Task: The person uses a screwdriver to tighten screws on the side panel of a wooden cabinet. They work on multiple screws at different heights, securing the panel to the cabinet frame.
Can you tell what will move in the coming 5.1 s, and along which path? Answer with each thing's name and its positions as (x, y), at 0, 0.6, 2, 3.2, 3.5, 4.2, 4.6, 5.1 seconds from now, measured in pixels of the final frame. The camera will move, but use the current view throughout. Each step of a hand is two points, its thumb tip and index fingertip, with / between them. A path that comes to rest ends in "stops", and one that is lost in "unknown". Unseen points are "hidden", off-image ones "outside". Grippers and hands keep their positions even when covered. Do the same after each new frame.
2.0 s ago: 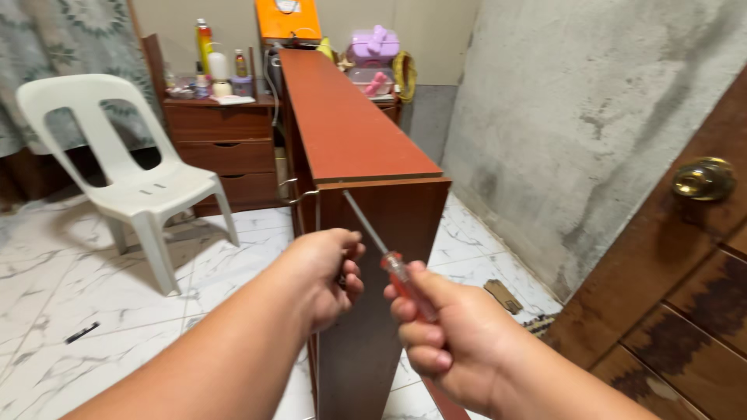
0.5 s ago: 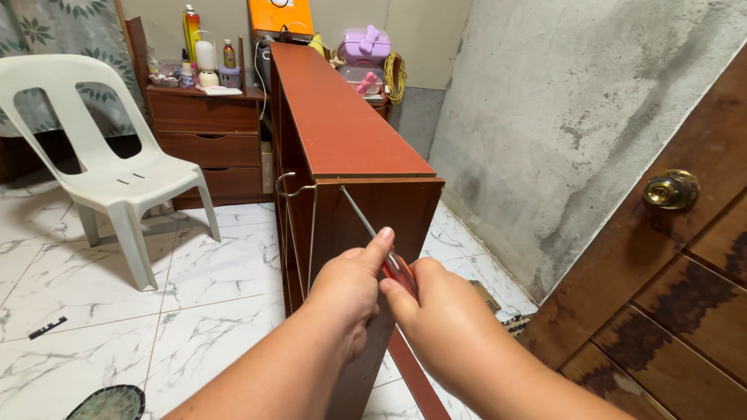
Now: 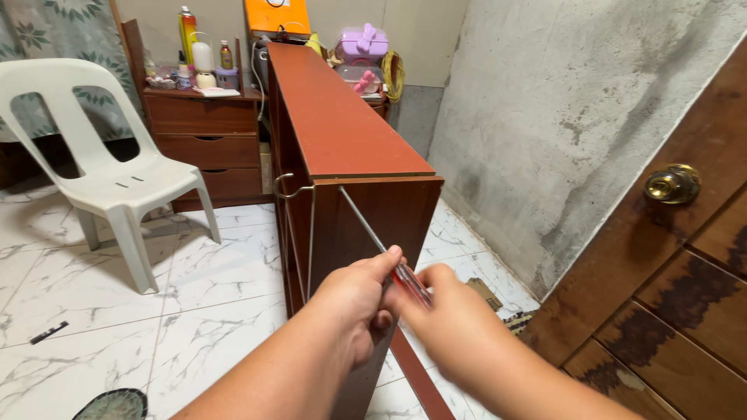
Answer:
screwdriver with orange and clear handle: (391, 259) (388, 263) (393, 245) (389, 257) (390, 252) (394, 244) (389, 249) (388, 257)
left hand: (391, 251)/(400, 269) (397, 249)/(397, 267) (388, 222)/(392, 258) (399, 241)/(385, 250) (393, 229)/(392, 254) (396, 223)/(401, 247) (396, 232)/(392, 260) (391, 249)/(390, 273)
right hand: (390, 291)/(412, 307) (391, 301)/(408, 318) (414, 245)/(393, 273) (388, 295)/(411, 314) (414, 260)/(391, 294) (427, 243)/(396, 266) (403, 263)/(393, 294) (387, 281)/(404, 307)

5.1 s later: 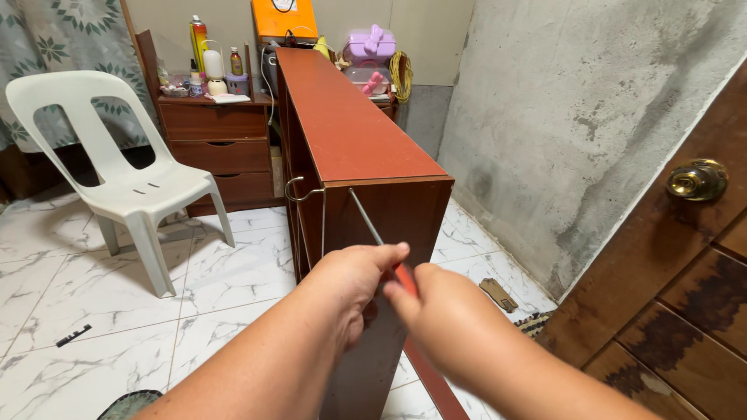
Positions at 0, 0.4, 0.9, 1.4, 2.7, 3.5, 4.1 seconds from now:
screwdriver with orange and clear handle: (391, 258) (393, 257) (388, 247) (385, 267) (396, 250) (393, 242) (396, 248)
left hand: (394, 250)/(393, 275) (395, 239)/(390, 262) (392, 225)/(403, 238) (396, 252)/(402, 272) (395, 239)/(392, 268) (394, 227)/(393, 255) (396, 238)/(394, 258)
right hand: (391, 282)/(409, 310) (413, 252)/(392, 293) (415, 249)/(395, 282) (396, 336)/(422, 298) (400, 267)/(410, 303) (397, 259)/(407, 295) (401, 261)/(415, 295)

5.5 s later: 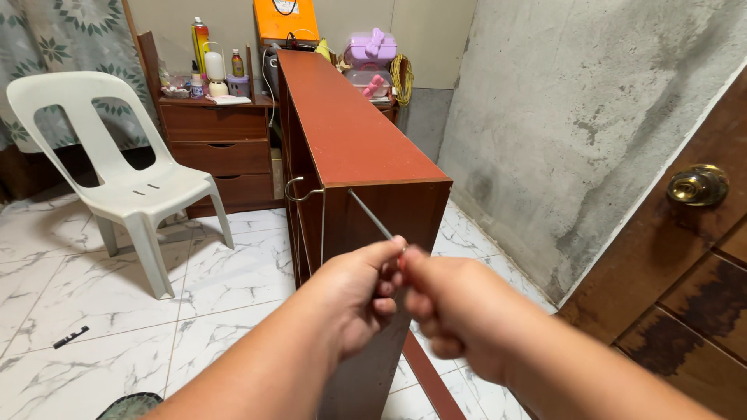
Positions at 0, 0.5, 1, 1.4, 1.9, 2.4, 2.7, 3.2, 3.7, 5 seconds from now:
screwdriver with orange and clear handle: (399, 249) (395, 258) (386, 258) (393, 247) (396, 254) (388, 261) (389, 259) (400, 286) (519, 286) (515, 278)
handful of spare screws: hidden hidden hidden hidden hidden hidden hidden (350, 293) (411, 261) (406, 224)
left hand: (399, 237)/(397, 260) (396, 247)/(396, 264) (385, 248)/(386, 265) (390, 228)/(387, 247) (393, 240)/(397, 249) (398, 241)/(390, 247) (384, 233)/(389, 264) (348, 269)/(351, 260) (411, 221)/(420, 231) (405, 193)/(412, 196)
right hand: (415, 252)/(412, 289) (396, 262)/(406, 304) (412, 265)/(396, 309) (414, 247)/(395, 280) (389, 266)/(394, 303) (403, 260)/(393, 291) (404, 263)/(387, 295) (403, 287)/(394, 329) (524, 296)/(523, 331) (525, 300)/(529, 327)

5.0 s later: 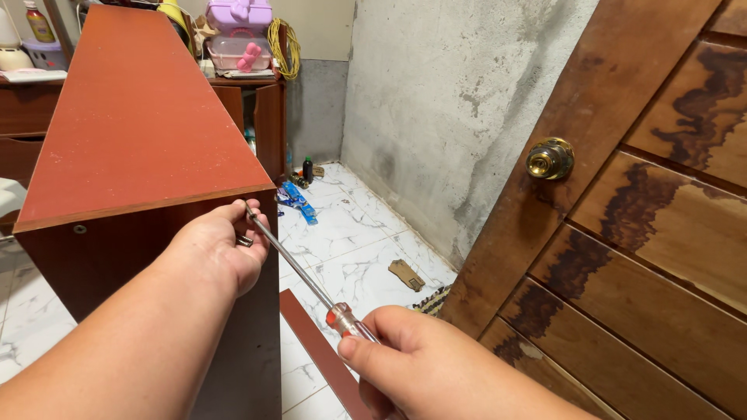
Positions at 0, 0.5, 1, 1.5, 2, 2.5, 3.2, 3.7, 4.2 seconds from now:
screwdriver with orange and clear handle: (338, 315) (325, 300) (313, 293) (318, 292) (316, 285) (314, 256) (296, 271) (310, 273) (307, 274)
dark metal screw: (249, 211) (250, 208) (253, 206) (251, 207) (257, 194) (264, 192) (247, 185) (226, 197) (253, 194)
handful of spare screws: (244, 240) (245, 243) (254, 239) (250, 237) (281, 268) hidden hidden hidden hidden
left hand: (237, 201)/(248, 204) (242, 201)/(253, 207) (243, 200)/(262, 205) (241, 196)/(254, 203) (281, 219)/(295, 221) (297, 239)/(319, 249) (291, 240)/(305, 250) (303, 254)/(329, 255) (314, 251)/(321, 274)
right hand: (345, 347)/(356, 377) (320, 319)/(344, 353) (316, 309)/(316, 345) (329, 336)/(353, 360) (345, 299)/(326, 346) (358, 263)/(334, 303) (306, 327)/(350, 324) (350, 280)/(310, 320) (308, 293)/(312, 341)

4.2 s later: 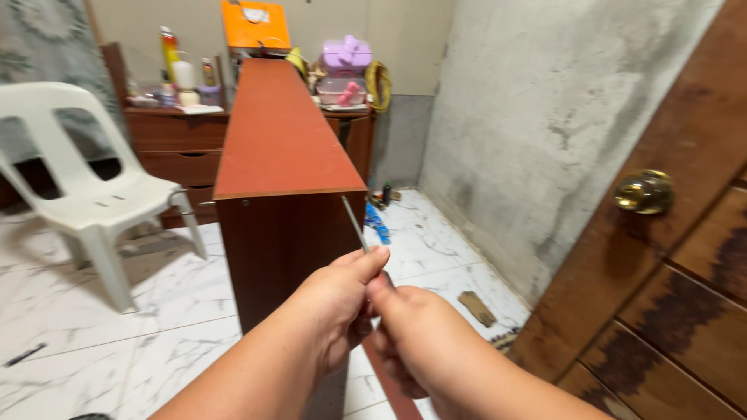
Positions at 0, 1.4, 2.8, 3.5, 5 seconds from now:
screwdriver with orange and clear handle: (376, 267) (381, 258) (381, 264) (385, 253) (383, 240)
left hand: (383, 250)/(386, 270) (379, 233)/(390, 267) (380, 255)/(402, 274) (382, 235)/(393, 259) (377, 235)/(385, 254)
right hand: (375, 281)/(374, 322) (397, 258)/(377, 293) (410, 277)/(383, 299) (398, 250)/(386, 293) (418, 249)/(383, 276)

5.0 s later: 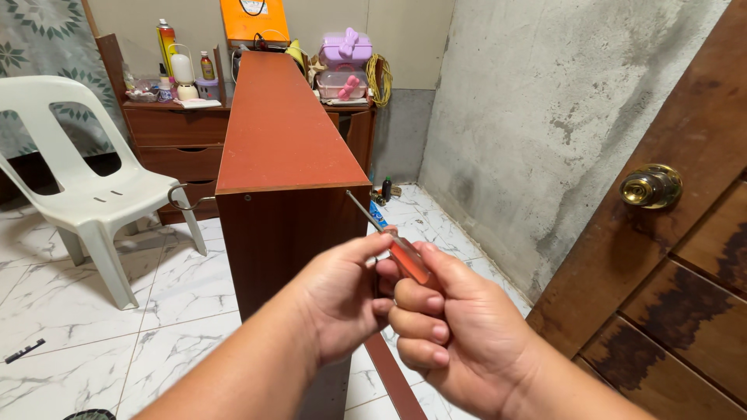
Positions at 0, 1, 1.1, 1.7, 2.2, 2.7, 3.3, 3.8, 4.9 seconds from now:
screwdriver with orange and clear handle: (391, 238) (383, 263) (379, 256) (378, 260) (388, 262) (391, 252) (384, 252) (366, 273) (385, 249)
left hand: (385, 232)/(393, 252) (397, 261)/(387, 253) (404, 245)/(400, 248) (386, 255)/(381, 246) (393, 256)/(391, 238) (389, 241)/(398, 276) (396, 229)/(397, 255) (393, 256)/(383, 260) (409, 241)/(398, 252)
right hand: (427, 246)/(392, 275) (391, 278)/(399, 316) (392, 273)/(399, 313) (378, 288)/(389, 321) (384, 308)/(405, 322) (412, 244)/(390, 276) (382, 288)/(400, 310) (384, 292)/(389, 313) (396, 306)/(425, 308)

